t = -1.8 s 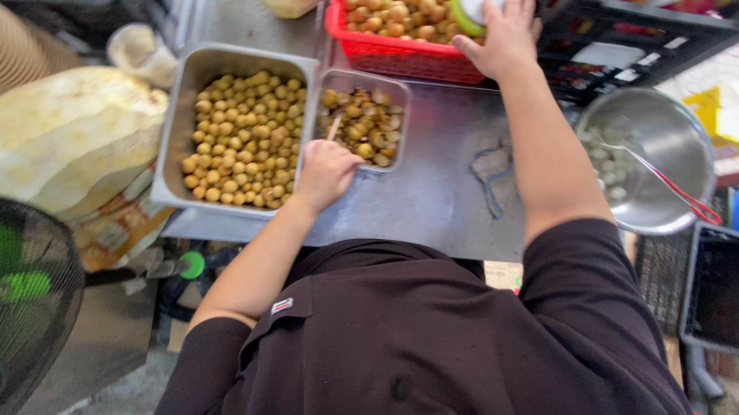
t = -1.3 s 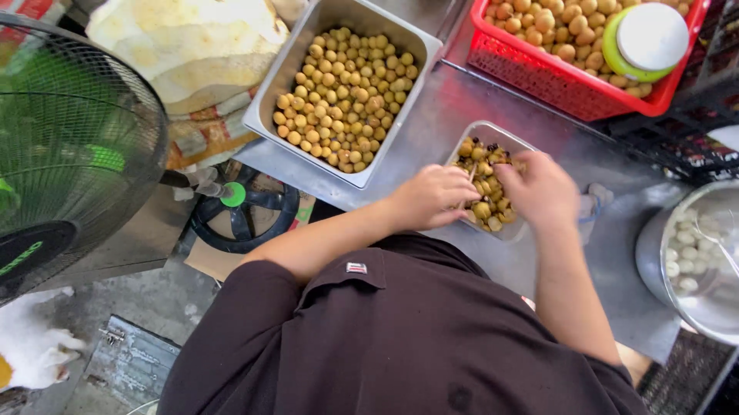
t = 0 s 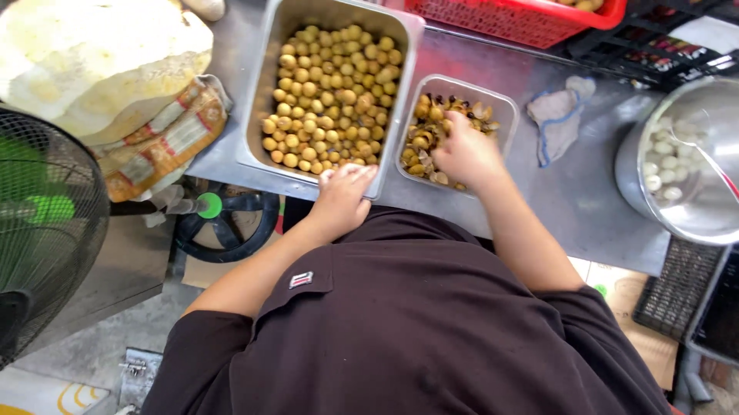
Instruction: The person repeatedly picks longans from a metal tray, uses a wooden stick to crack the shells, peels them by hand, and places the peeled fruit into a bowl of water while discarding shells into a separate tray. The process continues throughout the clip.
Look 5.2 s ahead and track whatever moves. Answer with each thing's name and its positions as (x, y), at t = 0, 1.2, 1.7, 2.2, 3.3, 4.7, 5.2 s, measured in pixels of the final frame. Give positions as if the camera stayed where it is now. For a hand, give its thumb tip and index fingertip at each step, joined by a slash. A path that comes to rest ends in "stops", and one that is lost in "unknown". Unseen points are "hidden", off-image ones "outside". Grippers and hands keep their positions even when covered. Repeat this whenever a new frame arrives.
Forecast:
wooden stick tool: hidden (537, 122) (550, 166) (524, 133) (604, 118) (509, 145) (481, 129)
round steel bowl: (691, 161) (691, 161) (646, 146) (622, 128) stops
red-handled wire strainer: (707, 159) (707, 159) (707, 159) (707, 159) (622, 129) (659, 139) (659, 139)
longan fruit: hidden hidden (304, 150) (349, 116) (420, 132) (436, 114) (438, 112)
left hand: (365, 201)/(375, 169) (321, 173)/(316, 150) (311, 155)/(303, 142) (349, 123)/(353, 106) (412, 131)/(425, 120) (431, 110)/(442, 107) (429, 115)/(442, 100)
right hand: (441, 150)/(451, 113) (537, 157)/(542, 144) (564, 190)/(568, 178) (524, 166)/(529, 140) (622, 138)/(622, 137) (460, 134)/(444, 105) (468, 131)/(462, 106)

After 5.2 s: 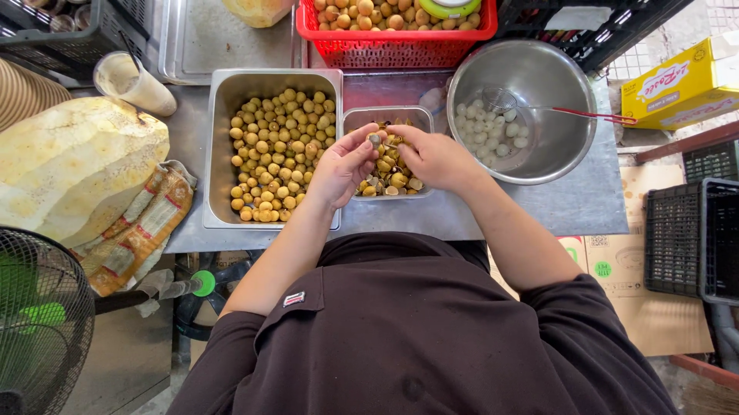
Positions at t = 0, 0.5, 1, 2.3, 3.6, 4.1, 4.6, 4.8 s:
wooden stick tool: (409, 143) (386, 137) (385, 133) (390, 136) (408, 159) stops
longan fruit: (374, 138) (373, 128) (372, 123) (374, 130) (376, 141) (383, 147) (383, 135) (390, 143)
left hand: (367, 143)/(375, 127) (362, 130)/(371, 114) (363, 129)/(369, 112) (364, 120)/(378, 123) (374, 138)/(378, 140) (387, 153)/(390, 148) (381, 138)/(382, 125) (387, 150)/(386, 136)
right hand: (403, 148)/(392, 128) (396, 146)/(388, 143) (392, 141)/(386, 139) (391, 142)/(389, 143) (405, 171)/(407, 158) (392, 152)/(391, 144) (401, 165)/(403, 155) (411, 161)/(397, 131)

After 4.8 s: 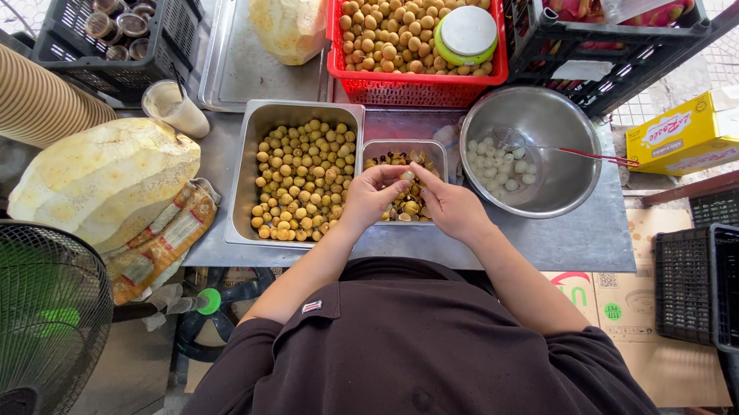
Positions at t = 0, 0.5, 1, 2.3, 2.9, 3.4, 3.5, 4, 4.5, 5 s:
wooden stick tool: (420, 187) (428, 187) (429, 182) (425, 186) (512, 172) (469, 220) (464, 220) (458, 243) (456, 222) (453, 228)
left hand: (404, 182)/(404, 168) (405, 182)/(405, 175) (395, 175)/(398, 170) (397, 179)/(396, 173) (402, 195)/(400, 181) (294, 136)/(279, 128) (301, 143)/(279, 132) (301, 172)/(304, 170) (287, 179)/(283, 161) (297, 133)/(282, 125)
right hand: (426, 193)/(415, 165) (427, 187)/(420, 170) (428, 188)/(415, 169) (427, 195)/(416, 166) (518, 180)/(505, 184) (481, 187)/(452, 200) (477, 187)/(446, 200) (452, 210)/(434, 203) (454, 202)/(436, 183) (449, 208)/(432, 193)

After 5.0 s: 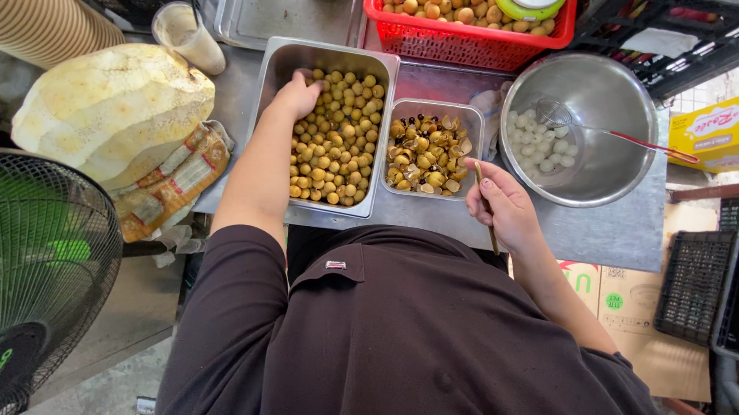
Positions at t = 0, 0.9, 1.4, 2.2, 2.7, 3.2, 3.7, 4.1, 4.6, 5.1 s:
wooden stick tool: (485, 203) (484, 202) (430, 143) (491, 159) (438, 143) (437, 139) (438, 138) (443, 143) (434, 150) (462, 176)
longan fruit: hidden hidden (377, 116) (409, 134) (415, 129) (420, 126) (421, 131) (428, 137) (421, 147) (414, 147)
left hand: (321, 81)/(304, 71) (295, 83)/(298, 77) (367, 120)/(381, 97) (406, 136)/(416, 129) (408, 129)/(420, 112) (416, 134)/(424, 112) (419, 128)/(426, 129) (432, 137)/(427, 132) (427, 127)/(408, 152) (416, 121)/(414, 155)
right hand: (485, 181)/(467, 163) (483, 180)/(463, 164) (438, 165)/(427, 142) (446, 155)/(422, 126) (444, 157)/(446, 136) (444, 148)/(436, 146) (441, 152)/(443, 143) (444, 152)/(446, 147) (438, 162)/(435, 159) (438, 153)/(428, 168)

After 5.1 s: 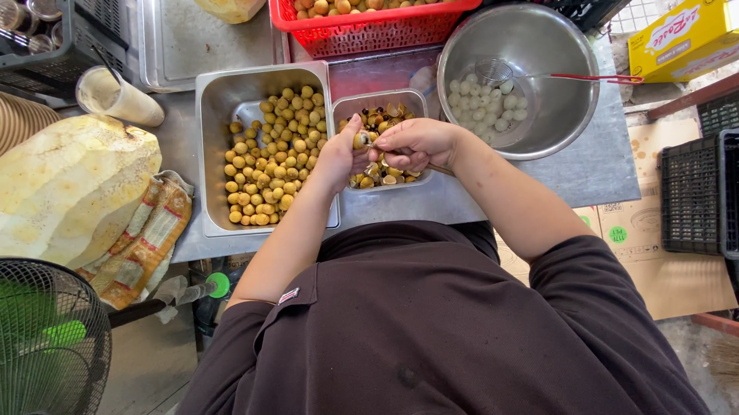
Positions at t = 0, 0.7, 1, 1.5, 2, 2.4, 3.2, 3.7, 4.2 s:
wooden stick tool: (410, 157) (402, 127) (390, 103) (391, 126) hidden hidden hidden hidden (420, 165)
grey cloth with blue trim: (424, 81) (424, 81) (424, 81) (424, 81) (424, 81) (427, 79) (441, 145) (437, 164) (448, 197)
longan fruit: (364, 141) (368, 132) (369, 117) (376, 121) (484, 66) stops
longan fruit: hidden hidden hidden hidden hidden hidden hidden (262, 101) (289, 93)
left hand: (355, 116)/(363, 149) (370, 131)/(374, 120) (358, 118)/(365, 106) (365, 129)/(366, 117) (382, 185)/(376, 138) (274, 145)/(262, 123) (283, 123)/(274, 96) (270, 101)/(271, 96) (278, 86)/(288, 81)
right hand: (380, 142)/(375, 159) (376, 131)/(375, 121) (385, 117)/(385, 119) (389, 133)/(375, 101) (494, 116)/(503, 86) (427, 122)/(440, 90) (442, 169)/(447, 151) (444, 183)/(453, 144) (423, 174)/(412, 162)

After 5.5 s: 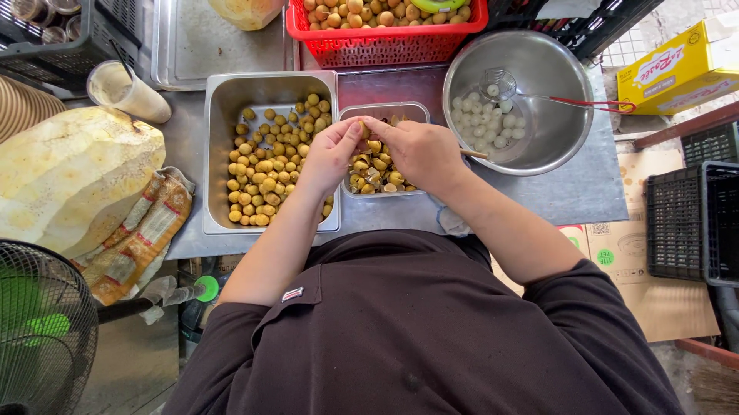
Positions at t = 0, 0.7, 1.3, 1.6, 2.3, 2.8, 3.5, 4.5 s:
wooden stick tool: (445, 146) (385, 130) (381, 131) (415, 150) (427, 155) (391, 150) (402, 137) (414, 113)
longan fruit: (361, 129) (363, 123) (365, 125) (368, 134) (375, 144) (376, 149) (376, 138) (386, 133)
left hand: (357, 126)/(372, 122) (358, 130)/(362, 106) (365, 132)/(367, 109) (361, 123)/(366, 133) (372, 125)/(363, 149) (371, 124)/(365, 159) (377, 134)/(382, 124) (377, 132)/(382, 118)
right hand: (388, 143)/(365, 120) (393, 140)/(388, 133) (386, 137)/(377, 131) (381, 146)/(385, 143) (388, 151)/(388, 149) (388, 152)/(385, 169) (382, 136)/(380, 129) (397, 126)/(395, 124)

